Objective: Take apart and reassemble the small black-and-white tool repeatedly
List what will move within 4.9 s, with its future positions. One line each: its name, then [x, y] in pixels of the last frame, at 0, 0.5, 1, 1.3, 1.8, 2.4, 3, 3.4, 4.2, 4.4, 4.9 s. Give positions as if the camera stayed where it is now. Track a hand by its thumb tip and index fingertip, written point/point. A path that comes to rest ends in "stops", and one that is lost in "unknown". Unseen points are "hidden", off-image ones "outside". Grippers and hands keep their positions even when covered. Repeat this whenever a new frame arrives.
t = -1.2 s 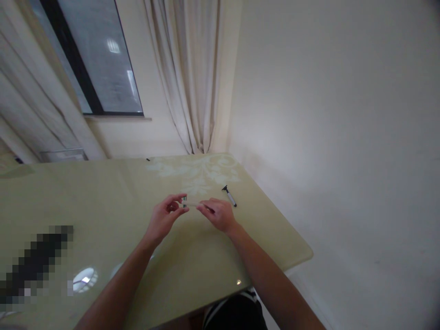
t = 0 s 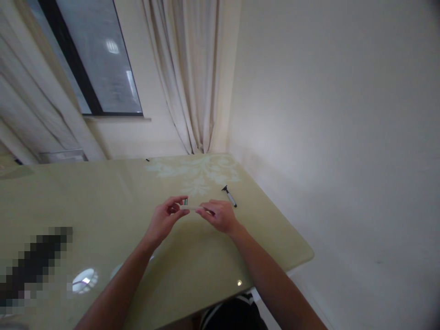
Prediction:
white toothbrush: [197, 209] [200, 204] [204, 200] [199, 208] [202, 201] [198, 210] [202, 201] stops
right hand: [199, 208]/[200, 209] [201, 205]/[203, 208] [205, 201]/[208, 206] [201, 207]/[203, 211] [203, 203]/[207, 211] [199, 206]/[203, 213] [202, 202]/[207, 210] [200, 205]/[205, 211] stops

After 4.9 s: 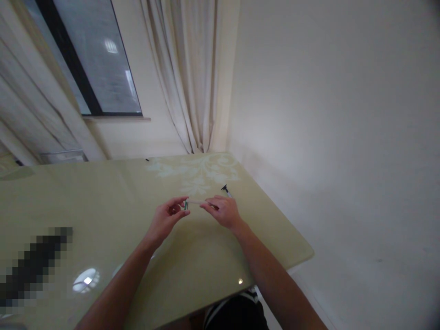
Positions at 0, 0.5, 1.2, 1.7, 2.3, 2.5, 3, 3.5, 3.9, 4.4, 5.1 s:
black-and-silver razor handle: [228, 192] [228, 192] [228, 192] [228, 192] [228, 192] [228, 192] [228, 192] [228, 192] [233, 190] [236, 188] [234, 193]
white toothbrush: [201, 204] [197, 207] [197, 210] [201, 202] [197, 207] [206, 199] [238, 184] [241, 191] hidden hidden [245, 189]
green razor cartridge: [186, 205] [186, 204] [186, 203] [187, 204] [186, 205] [185, 203] [211, 206] [216, 196] [218, 198] [220, 201] [222, 200]
left hand: [190, 211]/[188, 199] [190, 210]/[188, 199] [190, 210]/[189, 198] [190, 210]/[188, 199] [189, 210]/[188, 199] [189, 210]/[187, 199] [214, 208]/[212, 202] [218, 200]/[216, 195] [218, 202]/[217, 197] [220, 205]/[222, 199] [221, 206]/[225, 202]
right hand: [200, 206]/[204, 208] [199, 207]/[204, 209] [199, 208]/[203, 210] [201, 204]/[205, 207] [199, 206]/[204, 210] [207, 198]/[211, 204] [238, 184]/[235, 189] [244, 194]/[241, 189] [231, 196]/[233, 198] [237, 193]/[239, 197] [247, 194]/[243, 192]

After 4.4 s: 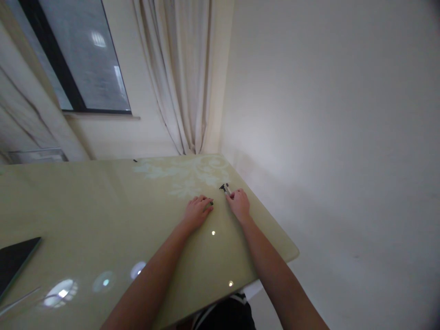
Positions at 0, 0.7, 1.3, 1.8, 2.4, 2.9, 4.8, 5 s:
black-and-silver razor handle: [227, 190] [225, 195] [225, 195] [225, 195] [225, 195] [223, 194] [170, 203] [170, 205]
green razor cartridge: [210, 203] [213, 202] [213, 200] [213, 200] [212, 200] [213, 200] [144, 211] [144, 210]
left hand: [211, 207]/[213, 200] [212, 208]/[215, 204] [213, 209]/[217, 204] [213, 209]/[216, 204] [212, 209]/[216, 204] [213, 209]/[217, 204] [146, 214]/[146, 208] [145, 214]/[145, 208]
right hand: [227, 194]/[230, 198] [238, 196]/[234, 194] [238, 196]/[237, 192] [237, 196]/[234, 194] [237, 196]/[234, 192] [227, 194]/[230, 196] [169, 208]/[172, 204] [187, 197]/[191, 194]

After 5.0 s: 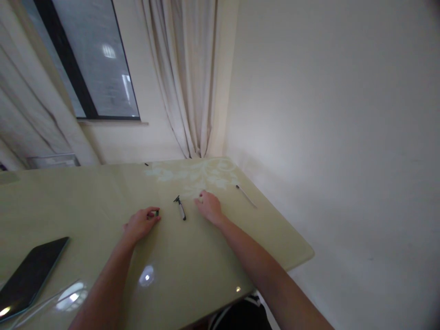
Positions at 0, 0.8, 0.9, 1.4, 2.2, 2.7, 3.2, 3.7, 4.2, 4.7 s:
white toothbrush: [246, 196] [190, 205] [190, 205] [191, 203] [192, 199] [191, 204] [190, 205] [191, 206] [192, 210] [192, 210]
left hand: [157, 217]/[157, 211] [180, 218]/[181, 213] [179, 218]/[180, 214] [176, 220]/[179, 217] [178, 221]/[179, 220] [182, 225]/[182, 229] [186, 223]/[184, 227] [186, 219]/[184, 227] [177, 211]/[173, 219] [180, 212]/[170, 222]
right hand: [198, 200]/[201, 197] [184, 213]/[183, 214] [183, 215]/[183, 215] [178, 217]/[180, 214] [180, 214]/[183, 215] [182, 215]/[184, 221] [182, 211]/[189, 224] [186, 206]/[192, 222] [195, 198]/[198, 216] [197, 197]/[199, 215]

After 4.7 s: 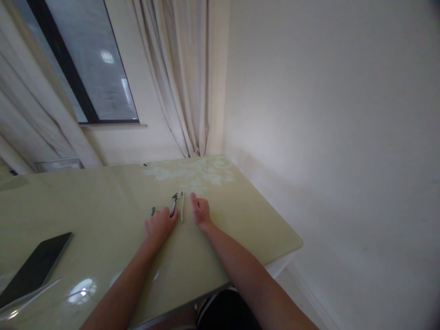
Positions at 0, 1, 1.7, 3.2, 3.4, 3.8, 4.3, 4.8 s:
black-and-silver razor handle: [174, 204] [185, 200] [186, 200] [185, 211] [184, 212] [184, 210] [182, 210] [187, 212]
left hand: [177, 208]/[169, 218] [183, 213]/[178, 219] [163, 213]/[161, 209] [178, 215]/[177, 206] [178, 215]/[177, 207] [176, 213]/[176, 205] [176, 214]/[175, 205] [180, 215]/[179, 208]
right hand: [192, 193]/[195, 210] [183, 200]/[182, 205] [184, 199]/[186, 206] [180, 212]/[186, 215] [181, 210]/[187, 214] [178, 211]/[185, 214] [178, 210]/[186, 213] [182, 213]/[185, 215]

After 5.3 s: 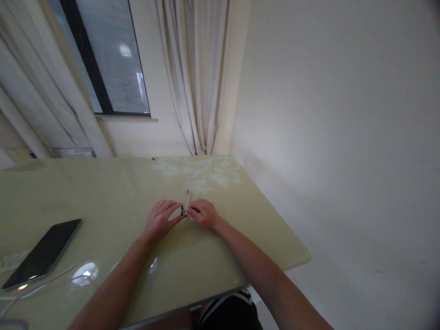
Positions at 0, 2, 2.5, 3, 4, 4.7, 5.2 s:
black-and-silver razor handle: [191, 210] [231, 188] [234, 187] [214, 193] [213, 196] [212, 196] [209, 197]
green razor cartridge: hidden [158, 208] [158, 208] [158, 208] [157, 213] [167, 219] [175, 213]
green razor cartridge: [182, 211] hidden hidden [231, 199] stops
left hand: [185, 214]/[184, 206] [224, 197]/[225, 198] [224, 207]/[224, 193] [163, 216]/[161, 204] [158, 220]/[160, 213] [163, 223]/[167, 214] [176, 216]/[176, 211]
right hand: [186, 211]/[189, 214] [233, 184]/[227, 187] [238, 184]/[231, 187] [216, 187]/[209, 194] [215, 189]/[208, 196] [214, 189]/[207, 197] [207, 190]/[203, 198]

